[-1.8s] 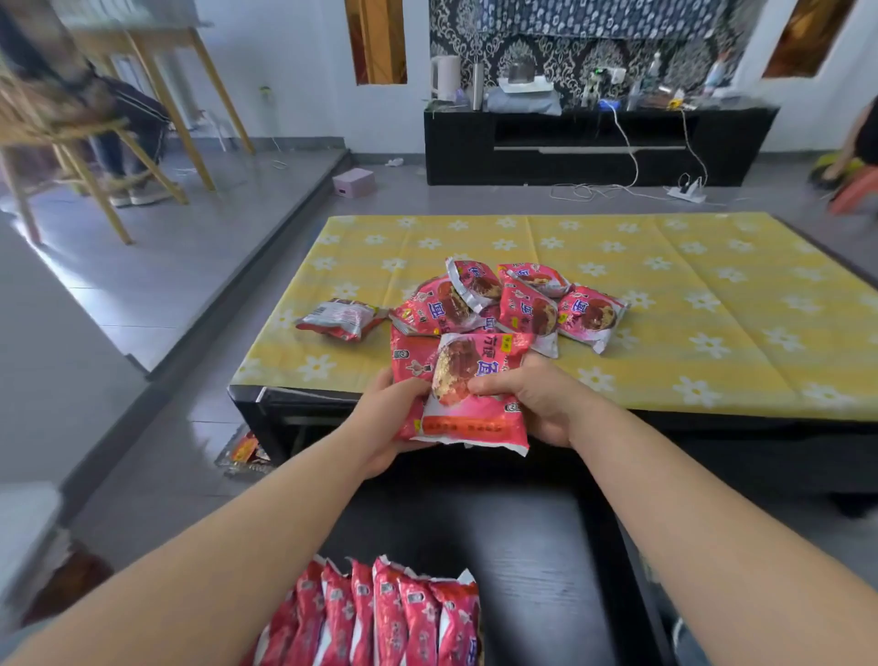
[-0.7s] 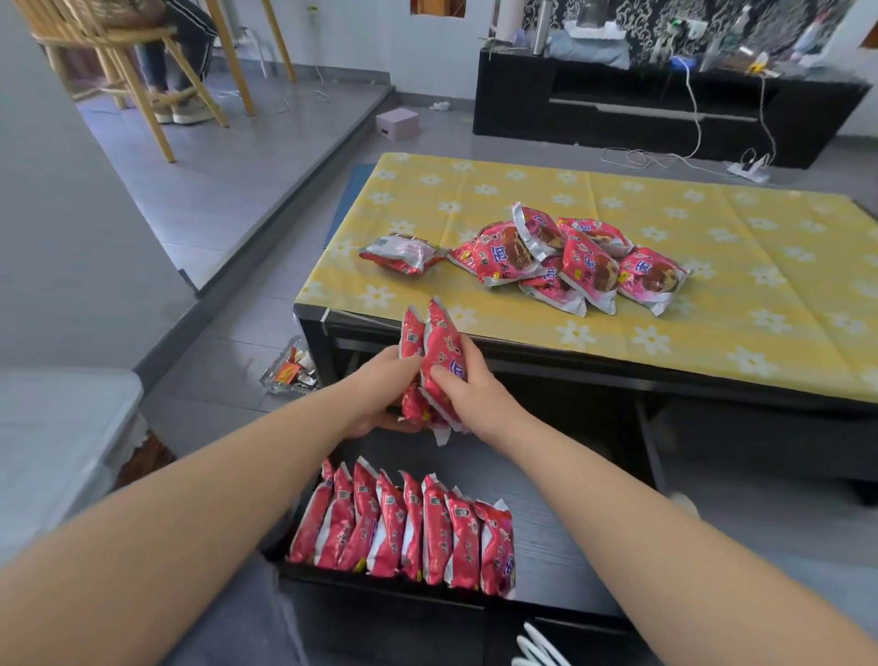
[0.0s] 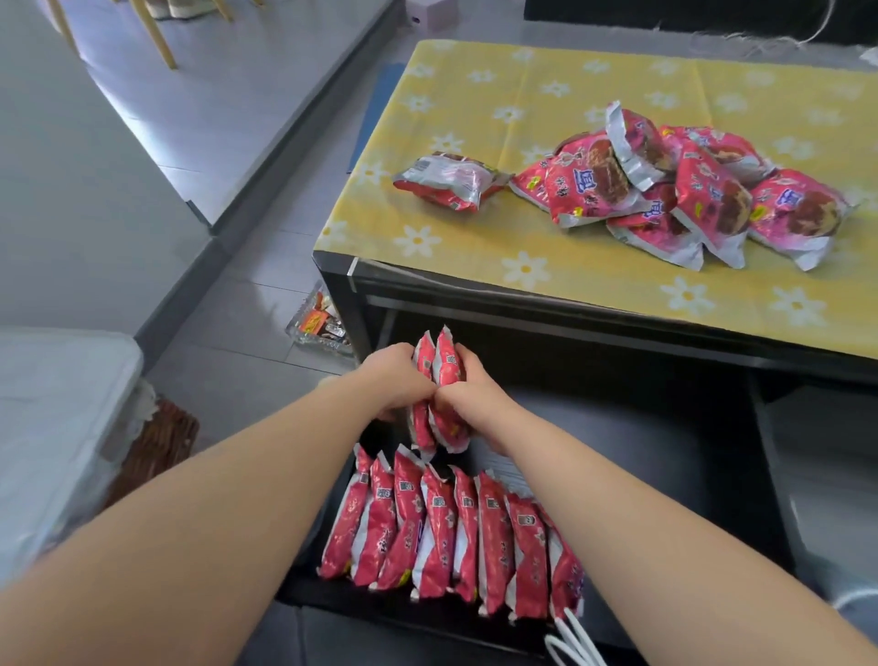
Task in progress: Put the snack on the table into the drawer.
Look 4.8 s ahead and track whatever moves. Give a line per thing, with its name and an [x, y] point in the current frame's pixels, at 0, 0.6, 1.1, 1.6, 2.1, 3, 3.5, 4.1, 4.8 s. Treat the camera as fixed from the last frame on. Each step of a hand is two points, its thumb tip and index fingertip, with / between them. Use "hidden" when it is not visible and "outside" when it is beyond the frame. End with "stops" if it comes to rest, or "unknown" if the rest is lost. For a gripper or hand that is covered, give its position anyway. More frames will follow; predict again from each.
pink snack packet: [423, 393] [369, 433] [368, 437] hidden hidden hidden hidden hidden hidden
pink snack packet: [449, 390] [395, 412] [396, 411] [402, 435] stops
pink snack packet: [590, 180] [590, 180] [590, 180] [590, 180] [590, 180] [597, 189] [559, 245] [549, 283] [552, 304]
pink snack packet: [712, 203] [712, 203] [712, 203] [712, 203] [712, 203] [713, 173] [721, 199] [704, 207] [690, 263]
left hand: [439, 385]/[426, 375] [386, 380]/[390, 352] [389, 371]/[385, 338] [448, 369]/[444, 312] [603, 297]/[607, 245] [588, 197]/[578, 205] [542, 220]/[549, 239] [539, 254]/[539, 265] [533, 279]/[548, 289]
right hand: [427, 399]/[448, 343] [372, 444]/[410, 366] [375, 441]/[408, 359] [489, 400]/[503, 321] [668, 297]/[698, 229] [724, 202]/[717, 174] [640, 269]/[668, 206] [661, 253]/[670, 241] [688, 320]/[654, 285]

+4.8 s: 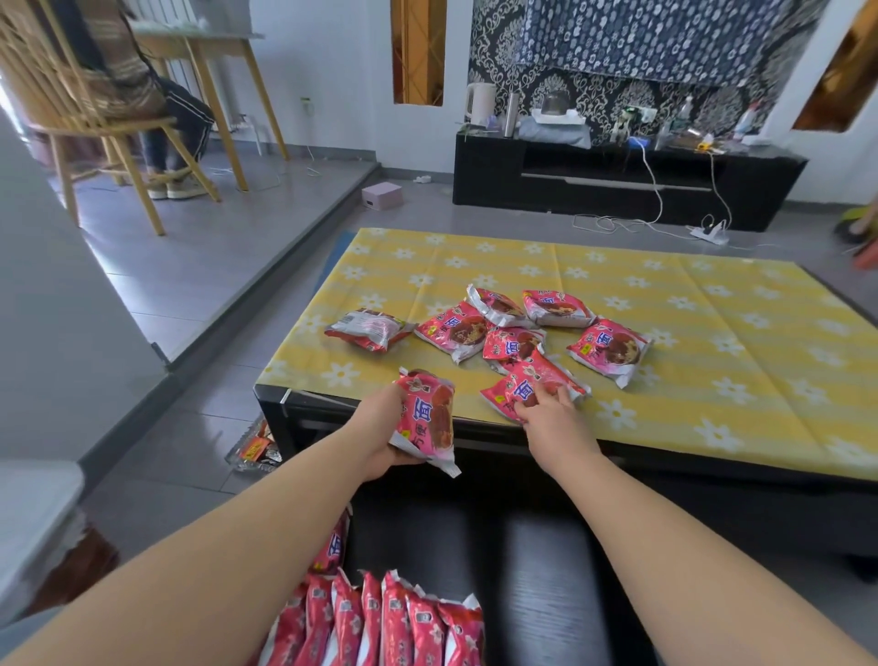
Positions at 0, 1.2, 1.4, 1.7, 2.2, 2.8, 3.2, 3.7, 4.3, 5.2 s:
pink snack packet: [427, 417] [376, 505] [364, 500] [348, 494] [340, 508] [324, 514] [323, 510] [340, 503] stops
pink snack packet: [535, 384] [406, 498] [390, 502] [370, 507] [364, 516] [359, 520] [357, 520] [372, 517] stops
left hand: [411, 400]/[425, 406] [383, 451]/[362, 454] [372, 464]/[376, 477] [362, 490]/[350, 469] [346, 526]/[357, 478] [326, 468]/[334, 481] [329, 468]/[336, 451] [352, 487]/[356, 458] [468, 429]/[471, 393] [514, 347]/[492, 352]
right hand: [537, 426]/[515, 401] [376, 492]/[401, 451] [361, 508]/[393, 462] [344, 533]/[372, 464] [329, 565]/[377, 476] [308, 571]/[369, 483] [310, 544]/[376, 479] [359, 529]/[403, 465] [532, 425]/[542, 370] [583, 374]/[604, 333]

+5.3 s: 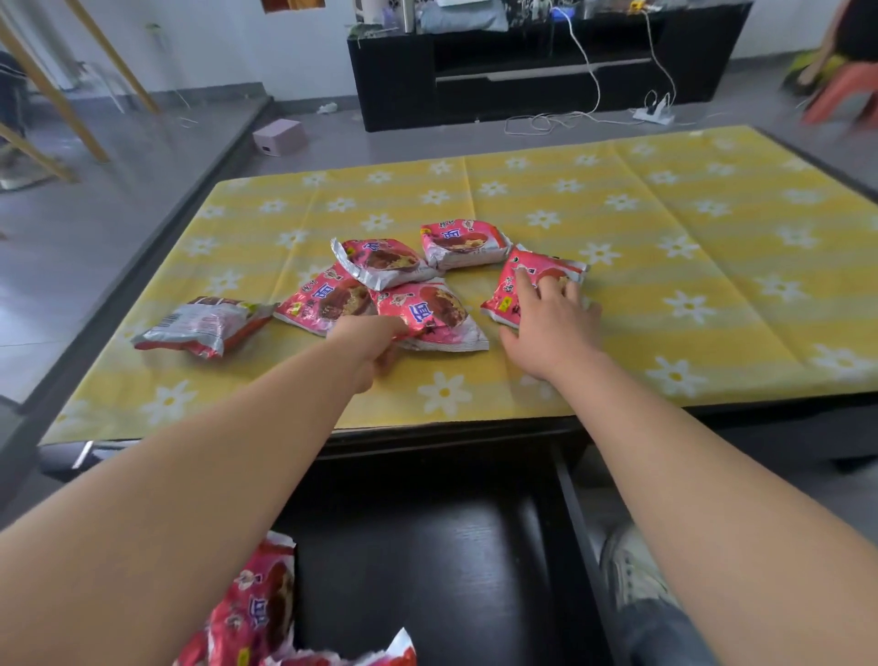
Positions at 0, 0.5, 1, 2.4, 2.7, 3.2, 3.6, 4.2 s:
pink snack packet: [429, 316] [428, 341] [373, 362] [300, 562] [287, 560] [277, 557] [275, 556] [254, 583]
pink snack packet: [535, 286] [515, 319] [421, 357] [334, 556] [323, 563] [312, 578] stops
left hand: [408, 330]/[396, 332] [430, 328]/[422, 338] [382, 348]/[406, 346] [287, 573]/[288, 556] [274, 599]/[266, 575] [263, 598]/[260, 588] [257, 592]/[261, 584] [243, 638]/[231, 647]
right hand: [500, 321]/[525, 268] [500, 344]/[534, 299] [364, 365]/[416, 294] [282, 552]/[337, 494] [273, 575]/[327, 507] [265, 565]/[291, 518] [262, 559]/[292, 522] [282, 534]/[319, 501]

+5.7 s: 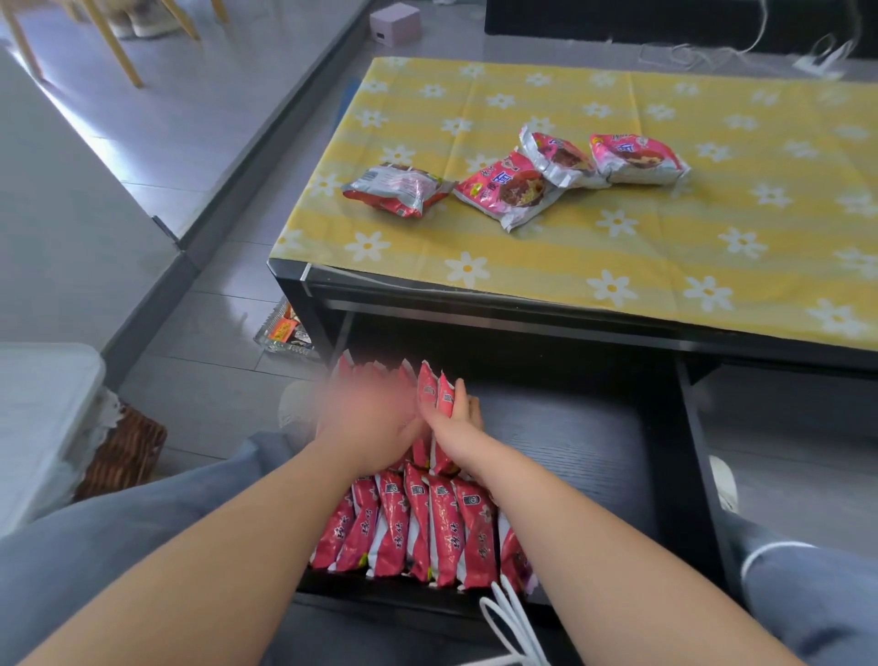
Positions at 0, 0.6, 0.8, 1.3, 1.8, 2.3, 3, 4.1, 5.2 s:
pink snack packet: [398, 189] [398, 189] [398, 189] [398, 189] [408, 187] [422, 176] [405, 278] [478, 421] [461, 423]
pink snack packet: [509, 189] [509, 189] [509, 189] [509, 189] [501, 186] [492, 212] [482, 226] [499, 409] [487, 422]
left hand: [425, 412]/[417, 382] [426, 400]/[426, 348] [449, 382]/[453, 323] [475, 271]/[468, 221] [403, 224]/[406, 170] [404, 159]/[394, 174] [362, 201]/[383, 241] [495, 385]/[483, 348] [468, 418]/[437, 379]
right hand: [418, 395]/[460, 376] [467, 381]/[495, 328] [490, 346]/[511, 288] [509, 248]/[519, 196] [495, 232]/[501, 207] [478, 245]/[508, 219] [505, 220]/[484, 233] [494, 419]/[495, 366] [451, 447]/[504, 379]

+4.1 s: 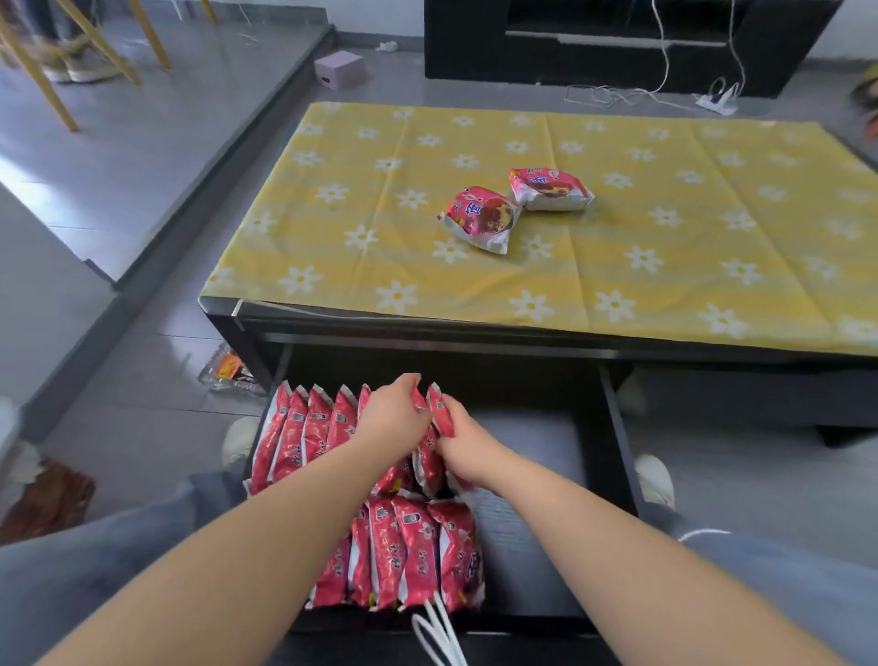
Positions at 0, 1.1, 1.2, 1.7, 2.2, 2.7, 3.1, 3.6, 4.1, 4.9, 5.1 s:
pink snack packet: [480, 218] [480, 218] [480, 218] [480, 218] [480, 218] [480, 218] [489, 220] [484, 226] [468, 220] [429, 332] [432, 396]
pink snack packet: [550, 189] [550, 189] [550, 189] [550, 189] [550, 189] [550, 189] [550, 189] [550, 189] [513, 166] [482, 363] [483, 419]
left hand: [428, 405]/[417, 370] [404, 439]/[378, 404] [405, 440]/[378, 404] [408, 438]/[378, 386] [451, 366]/[422, 306] [493, 283]/[479, 239] [474, 184]/[438, 185] [492, 209]/[472, 218] [458, 197]/[472, 211] [434, 281]/[470, 317] [437, 349]/[463, 378]
right hand: [427, 437]/[429, 387] [390, 469]/[442, 399] [392, 469]/[440, 397] [406, 454]/[437, 390] [493, 385]/[491, 314] [534, 288]/[537, 233] [546, 215]/[558, 175] [541, 208]/[525, 188] [544, 176]/[522, 156] [410, 336]/[478, 281] [447, 438]/[483, 347]

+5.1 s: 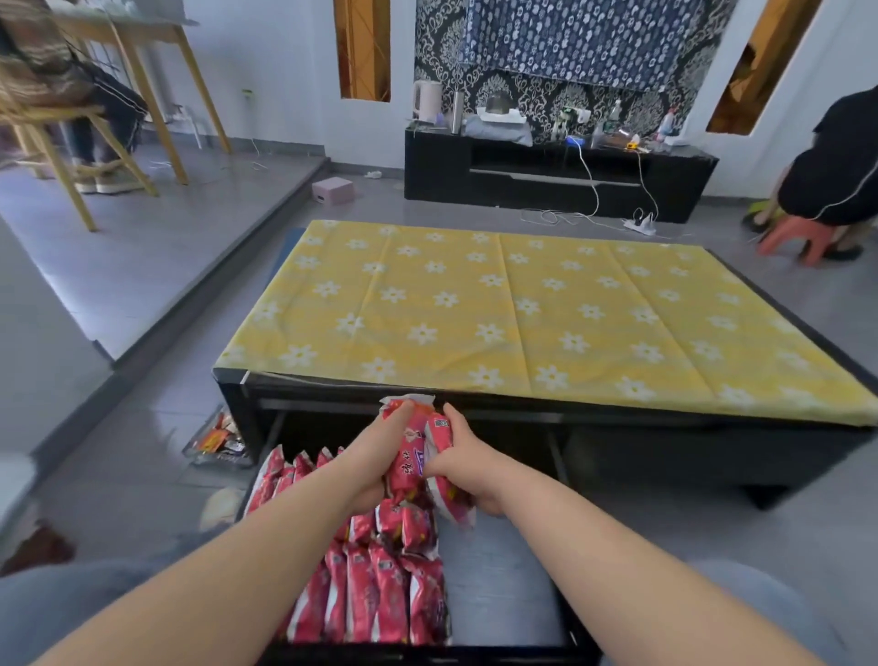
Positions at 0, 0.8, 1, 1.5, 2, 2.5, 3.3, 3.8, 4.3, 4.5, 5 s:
pink snack packet: [406, 446] [378, 505] [380, 509] [387, 513] [387, 512] [410, 491] [444, 482] [432, 497] [431, 498] [436, 499] [434, 507]
pink snack packet: [447, 464] [442, 581] [443, 587] [433, 581] [443, 602] stops
left hand: [411, 404]/[431, 429] [357, 446]/[378, 483] [365, 452]/[384, 487] [382, 458]/[386, 479] [378, 456]/[388, 481] [400, 442]/[419, 473] [365, 449]/[361, 436] [359, 483]/[344, 451] [366, 492]/[345, 471] [378, 459]/[359, 428] [414, 513]/[393, 482]
right hand: [418, 474]/[446, 406] [427, 617]/[452, 536] [421, 636]/[459, 544] [411, 617]/[419, 546] [412, 593]/[430, 522] [378, 498]/[409, 440] [426, 482]/[453, 447] [422, 460]/[421, 469] [406, 490]/[449, 470] [414, 503]/[452, 491] [386, 540]/[449, 499]

